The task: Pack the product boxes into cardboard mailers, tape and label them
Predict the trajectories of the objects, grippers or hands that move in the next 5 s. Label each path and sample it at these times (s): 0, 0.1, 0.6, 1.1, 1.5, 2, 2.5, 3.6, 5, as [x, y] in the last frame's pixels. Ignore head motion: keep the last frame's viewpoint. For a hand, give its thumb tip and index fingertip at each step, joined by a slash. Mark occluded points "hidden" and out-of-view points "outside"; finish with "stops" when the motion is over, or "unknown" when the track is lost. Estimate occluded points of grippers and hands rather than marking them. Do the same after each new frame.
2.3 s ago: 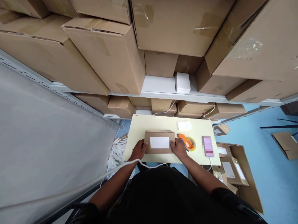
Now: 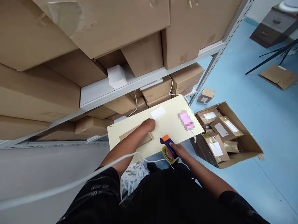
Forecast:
small brown cardboard mailer: [136, 138] [136, 138] [133, 137] [133, 140] [134, 138] [137, 134] [139, 131] [136, 134] [139, 133]
orange and blue tape dispenser: [169, 149] [167, 149] [156, 153] [155, 155] [152, 138] [156, 138] [156, 151] [158, 151] [154, 152]
left hand: [154, 129]/[154, 128] [155, 129]/[154, 128] [153, 132]/[153, 129] [122, 150]/[130, 140] [134, 153]/[135, 140] [143, 148]/[138, 134] [149, 144]/[140, 132] [141, 142]/[135, 130] [150, 145]/[141, 135]
right hand: [169, 142]/[169, 150] [168, 142]/[167, 150] [160, 146]/[155, 151] [158, 146]/[153, 151] [156, 131]/[151, 136] [160, 132]/[154, 137] [161, 143]/[154, 146] [162, 141]/[157, 145] [160, 146]/[154, 148]

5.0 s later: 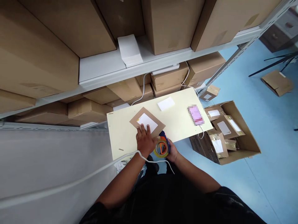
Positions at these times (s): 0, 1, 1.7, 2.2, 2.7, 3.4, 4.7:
small brown cardboard mailer: [148, 123] [143, 125] [142, 129] [142, 124] [143, 120] [143, 120] [145, 122]
orange and blue tape dispenser: [162, 146] [165, 147] [164, 135] [170, 134] [162, 155] [166, 144] [180, 124]
left hand: [158, 137]/[148, 125] [145, 136]/[144, 125] [144, 146]/[146, 129] [151, 136]/[147, 121] [155, 130]/[147, 117] [156, 130]/[147, 117] [133, 125]/[129, 117]
right hand: [167, 139]/[159, 140] [167, 137]/[160, 141] [162, 126]/[159, 132] [169, 126]/[166, 131] [165, 144]/[160, 150] [160, 137]/[161, 140] [157, 137]/[160, 129]

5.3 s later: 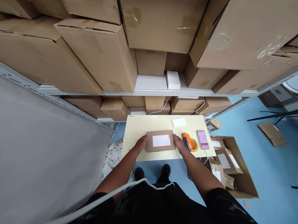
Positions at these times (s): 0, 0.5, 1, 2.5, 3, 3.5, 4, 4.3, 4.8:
left hand: [149, 135]/[149, 138] [147, 140]/[147, 142] [152, 137]/[151, 135] [178, 121]/[176, 120] [178, 115]/[175, 115] [177, 120]/[176, 120] [176, 123]/[176, 123] [178, 122]/[178, 119] [175, 122]/[173, 121]
right hand: [173, 134]/[171, 138] [176, 141]/[174, 143] [178, 144]/[179, 145] [188, 148]/[187, 151] [185, 140]/[184, 144] [187, 119]/[186, 123] [185, 117]/[185, 120] [183, 119]/[182, 119] [184, 121]/[185, 123]

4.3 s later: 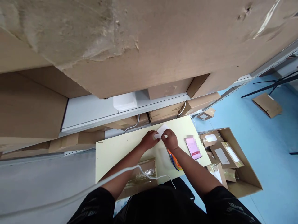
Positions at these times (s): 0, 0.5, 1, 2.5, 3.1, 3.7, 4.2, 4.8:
white adhesive label: [161, 131] [162, 132] [162, 131] [147, 158] outside outside outside outside
left hand: [159, 139]/[159, 134] [157, 137]/[156, 135] [156, 129]/[154, 134] [138, 172]/[140, 172] outside outside outside outside
right hand: [164, 135]/[163, 134] [169, 132]/[170, 133] [156, 139]/[156, 138] [143, 169]/[142, 163] outside outside outside outside

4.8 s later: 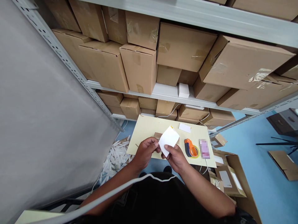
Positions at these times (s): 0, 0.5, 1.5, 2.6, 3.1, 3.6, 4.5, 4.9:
white adhesive label: [169, 141] [167, 140] [157, 143] [136, 150] [151, 145] [157, 140] [166, 141] [166, 141]
label backing paper: hidden hidden hidden [121, 155] [91, 173] hidden hidden hidden
left hand: [159, 143]/[157, 146] [156, 142]/[155, 145] [156, 142]/[156, 147] [109, 160]/[110, 162] [96, 157]/[97, 158] [146, 137]/[151, 145] [159, 138]/[159, 139] [159, 139]/[160, 136]
right hand: [165, 145]/[163, 143] [163, 144]/[162, 142] [158, 146]/[157, 147] [147, 144]/[148, 147] [155, 141]/[156, 143] [168, 143]/[168, 145] [174, 144]/[172, 141] [172, 144]/[172, 143]

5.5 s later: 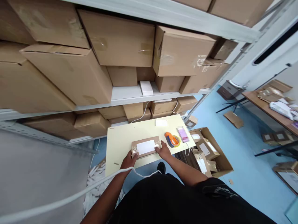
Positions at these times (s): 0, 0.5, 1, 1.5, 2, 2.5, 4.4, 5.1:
small brown cardboard mailer: [146, 147] [158, 134] [213, 123] [228, 130] [211, 136] [211, 136] hidden hidden
white adhesive label: [146, 147] [159, 134] [215, 123] [231, 129] hidden hidden hidden hidden
left hand: [137, 154]/[135, 150] [146, 138]/[143, 134] [206, 121]/[200, 119] [221, 125]/[217, 123] [213, 123]/[210, 123] [201, 128]/[197, 127] outside unknown
right hand: [156, 148]/[158, 142] [171, 139]/[170, 136] [225, 130]/[220, 129] [241, 137]/[236, 138] [224, 144]/[222, 146] [218, 145]/[217, 148] outside outside

